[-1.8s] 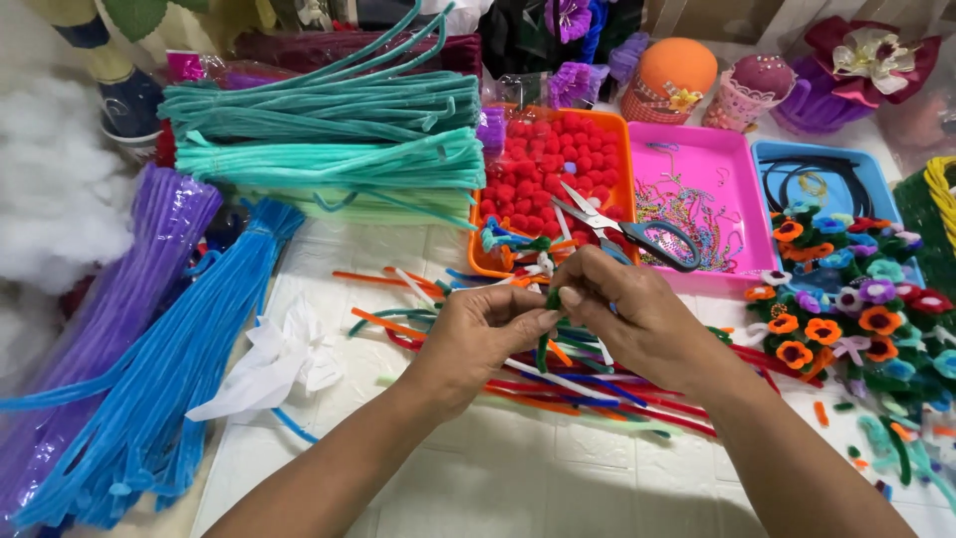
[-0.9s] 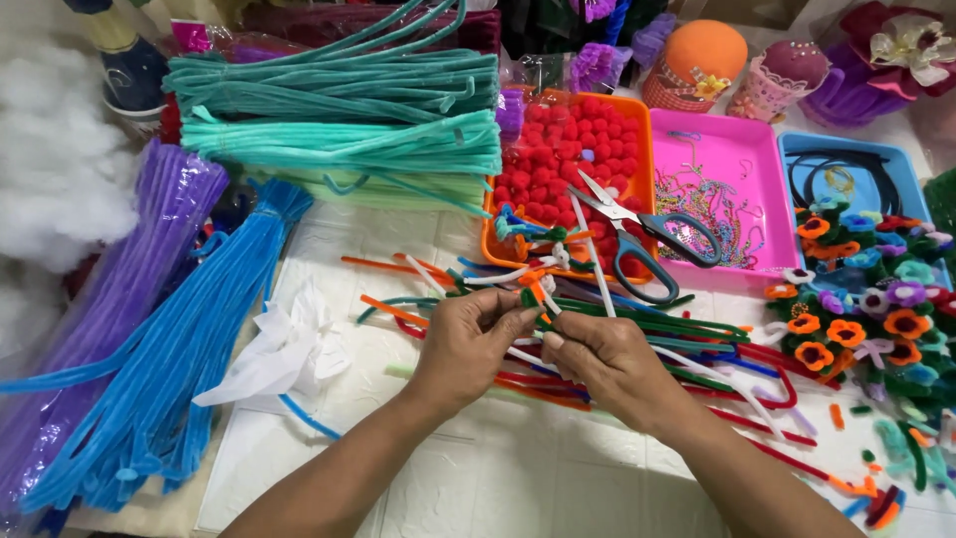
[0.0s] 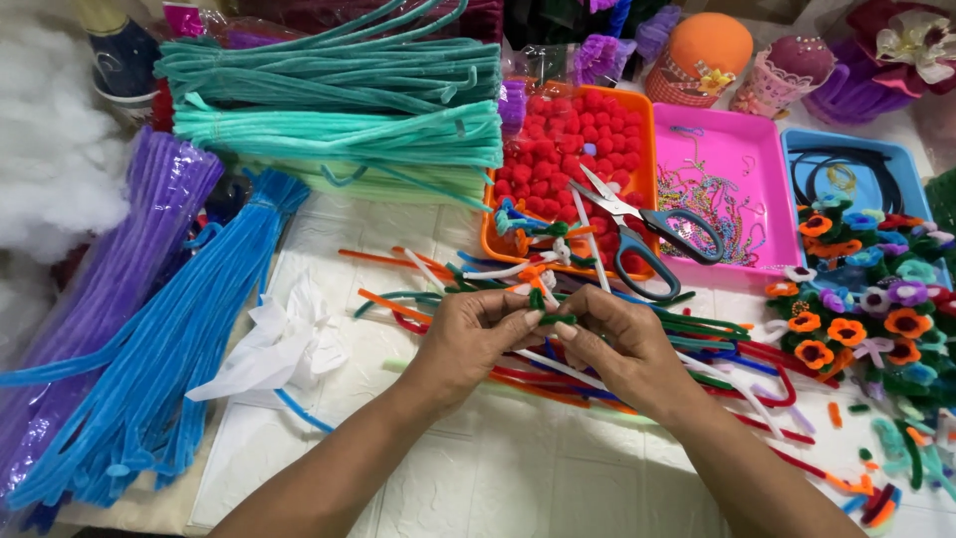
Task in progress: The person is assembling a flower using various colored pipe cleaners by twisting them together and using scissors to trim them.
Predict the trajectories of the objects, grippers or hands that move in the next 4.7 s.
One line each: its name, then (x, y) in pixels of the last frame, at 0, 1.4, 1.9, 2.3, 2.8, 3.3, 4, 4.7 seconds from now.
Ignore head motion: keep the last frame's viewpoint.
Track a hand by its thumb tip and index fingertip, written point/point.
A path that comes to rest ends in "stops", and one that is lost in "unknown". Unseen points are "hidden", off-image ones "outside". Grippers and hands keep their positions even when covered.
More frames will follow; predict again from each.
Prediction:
small twisted dark green pipe cleaner piece: (547, 312) (549, 323) (554, 322) (554, 325) (560, 338) (553, 332) stops
left hand: (545, 314)/(552, 307) (549, 340)/(552, 340) (551, 332)/(554, 344) (548, 328)/(551, 340) (549, 340)/(548, 342) (542, 332)/(537, 339) (540, 328)/(526, 349) (536, 334)/(530, 351)
right hand: (564, 328)/(553, 335) (574, 315)/(564, 322) (573, 322)/(565, 331) (570, 324)/(569, 338) (571, 349)/(595, 358) (560, 335)/(578, 351) (561, 332)/(579, 346) (561, 338)/(586, 348)

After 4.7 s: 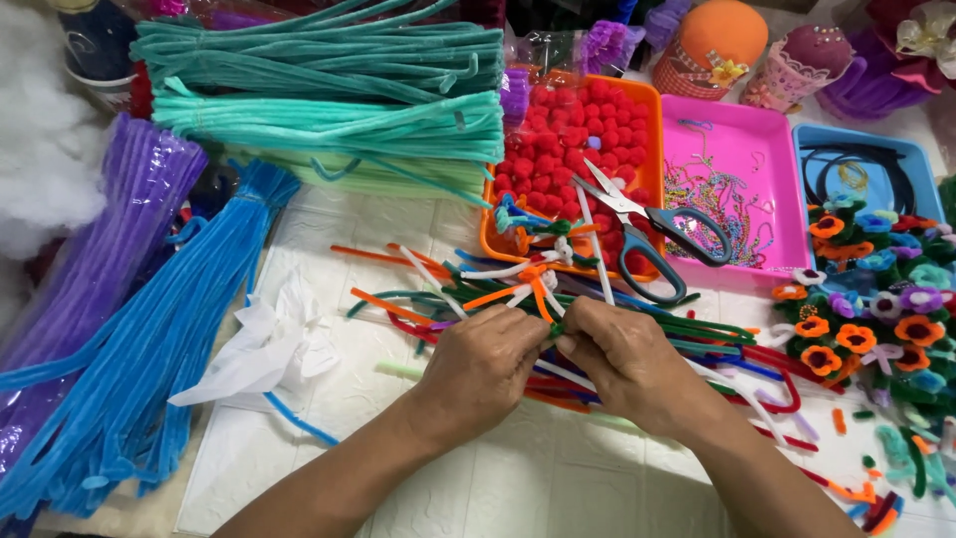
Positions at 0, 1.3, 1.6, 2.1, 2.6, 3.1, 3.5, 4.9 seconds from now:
small twisted dark green pipe cleaner piece: (554, 330) (557, 343) (556, 344) (559, 357) (559, 361) (567, 332) (563, 339) (564, 345)
left hand: (537, 336)/(531, 354) (563, 359)/(508, 374) (550, 363)/(517, 379) (556, 373)/(515, 384) (557, 376)/(518, 392) (566, 345)/(558, 357) (559, 346)/(557, 359) (571, 362)/(566, 363)
right hand: (563, 340)/(589, 351) (557, 359)/(571, 349) (556, 349)/(581, 355) (583, 327)/(578, 351) (559, 346)/(566, 363) (579, 311)/(584, 328) (576, 322)/(567, 337) (574, 335)/(575, 341)

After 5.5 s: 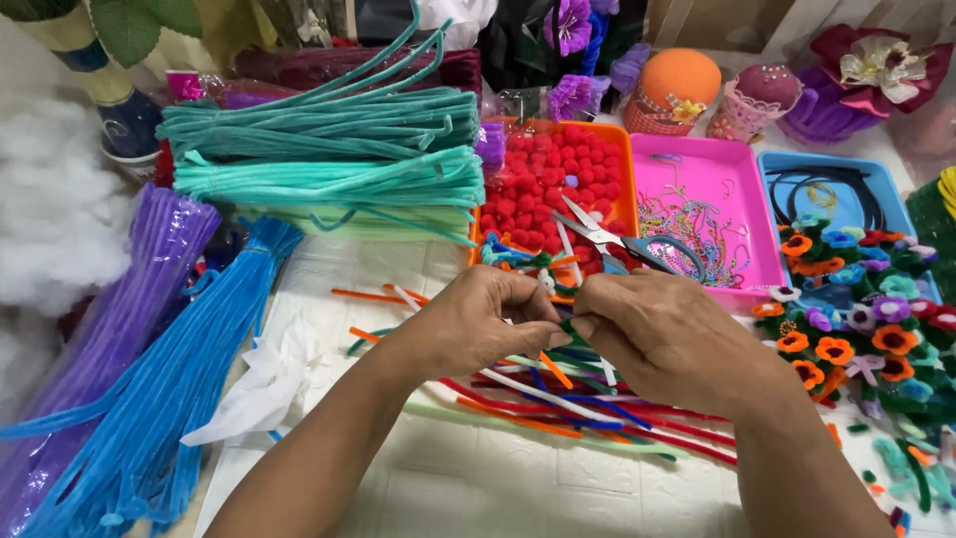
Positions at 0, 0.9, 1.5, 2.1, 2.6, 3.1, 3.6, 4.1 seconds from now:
small twisted dark green pipe cleaner piece: (569, 327) (566, 304) (565, 297) (566, 316) (567, 307) stops
left hand: (566, 337)/(557, 335) (550, 311)/(550, 312) (554, 301)/(555, 300) (557, 319)/(566, 330) (556, 313)/(560, 319) (554, 310)/(558, 317) (557, 312)/(557, 321) (559, 316)/(554, 322)
right hand: (584, 320)/(590, 334) (588, 271)/(579, 323) (578, 293)/(582, 328) (585, 309)/(567, 333) (591, 277)/(576, 322) (576, 308)/(573, 323) (575, 305)/(596, 333) (582, 305)/(576, 309)

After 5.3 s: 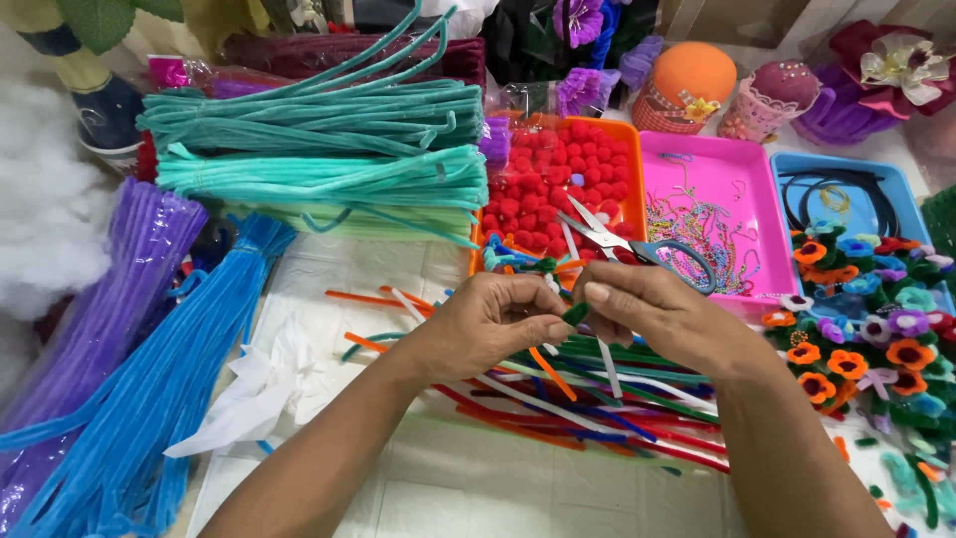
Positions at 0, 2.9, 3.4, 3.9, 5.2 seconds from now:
small twisted dark green pipe cleaner piece: (575, 314) (534, 275) (577, 247) (581, 241) (574, 240)
right hand: (593, 287)/(570, 317) (542, 278)/(544, 280) (587, 242)/(580, 253) (591, 235)/(583, 249) (588, 239)/(587, 245)

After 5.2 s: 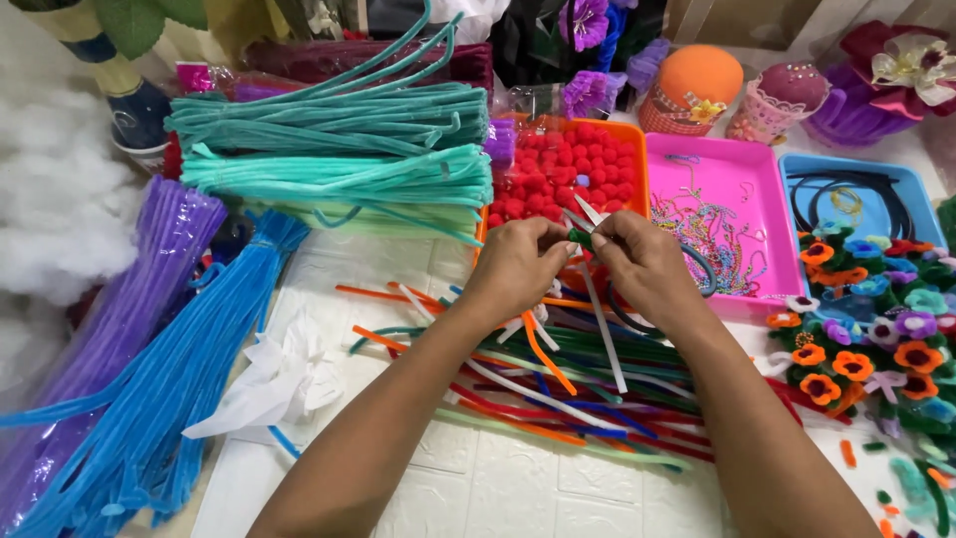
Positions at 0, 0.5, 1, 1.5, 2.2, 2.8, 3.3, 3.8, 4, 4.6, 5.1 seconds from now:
small twisted dark green pipe cleaner piece: (580, 239) (560, 254) (560, 253) (576, 252) stops
orange pipe cleaner flower with stem: (530, 327) (524, 320) (530, 306) (521, 276) (505, 247) (500, 233) (500, 242) (514, 249) (519, 249) (531, 249) (536, 243)
long dark green pipe cleaner: hidden hidden hidden hidden hidden hidden (557, 300) (570, 286) (574, 279) (587, 276) (586, 275)
left hand: (568, 249)/(569, 237) (524, 299)/(519, 291) (520, 296)/(521, 293) (509, 272)/(519, 262) (512, 256)/(509, 230) (510, 242)/(498, 221) (479, 253)/(501, 251) (504, 251)/(513, 243) (506, 251)/(519, 243) (528, 263)/(534, 249) (531, 254)/(533, 240)
right hand: (595, 239)/(594, 245) (585, 244)/(581, 248) (579, 248)/(577, 247) (558, 320)/(557, 322) (530, 349)/(536, 343) (557, 355)/(557, 353) (607, 315)/(604, 310) (613, 304)/(609, 298) (623, 295)/(616, 285) (636, 282)/(634, 282) (612, 292)/(614, 280)

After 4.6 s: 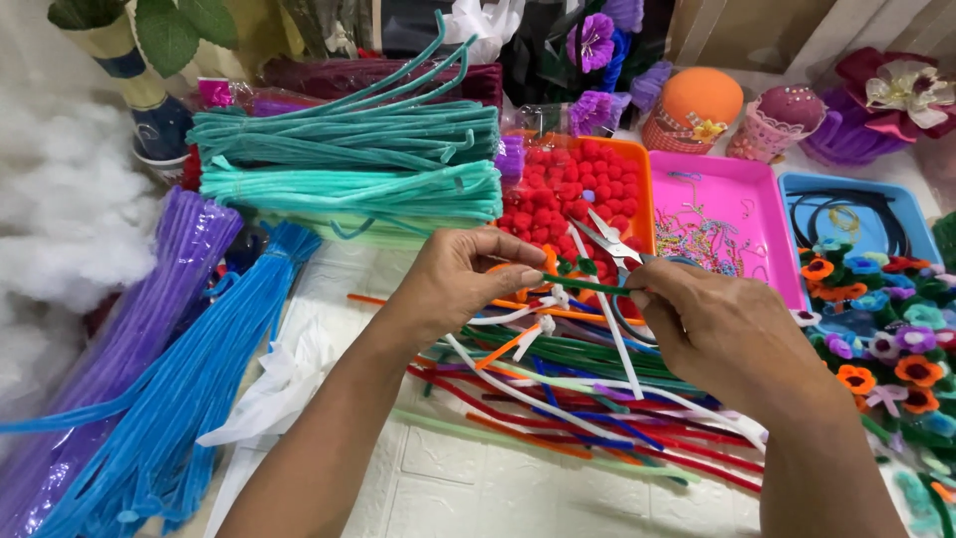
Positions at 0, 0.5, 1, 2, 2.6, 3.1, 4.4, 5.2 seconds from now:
orange pipe cleaner flower with stem: (547, 260) (550, 254) (556, 258) (558, 237) (635, 368) (560, 244) (602, 333) (569, 256)
long dark green pipe cleaner: (597, 287) (597, 285) (596, 289) (573, 268) (620, 334) (555, 276) (588, 321) (570, 275)
left hand: (540, 273)/(545, 259) (543, 265)/(544, 251) (546, 267)/(551, 259) (543, 247)/(510, 250) (598, 352)/(600, 349) (532, 265)/(538, 272) (571, 312)/(580, 310) (549, 276)/(571, 247)
right hand: (646, 293)/(643, 293) (622, 303)/(623, 290) (610, 305)/(614, 299) (585, 289)/(590, 298) (627, 298)/(626, 323) (564, 305)/(570, 316) (609, 304)/(613, 324) (584, 289)/(580, 313)

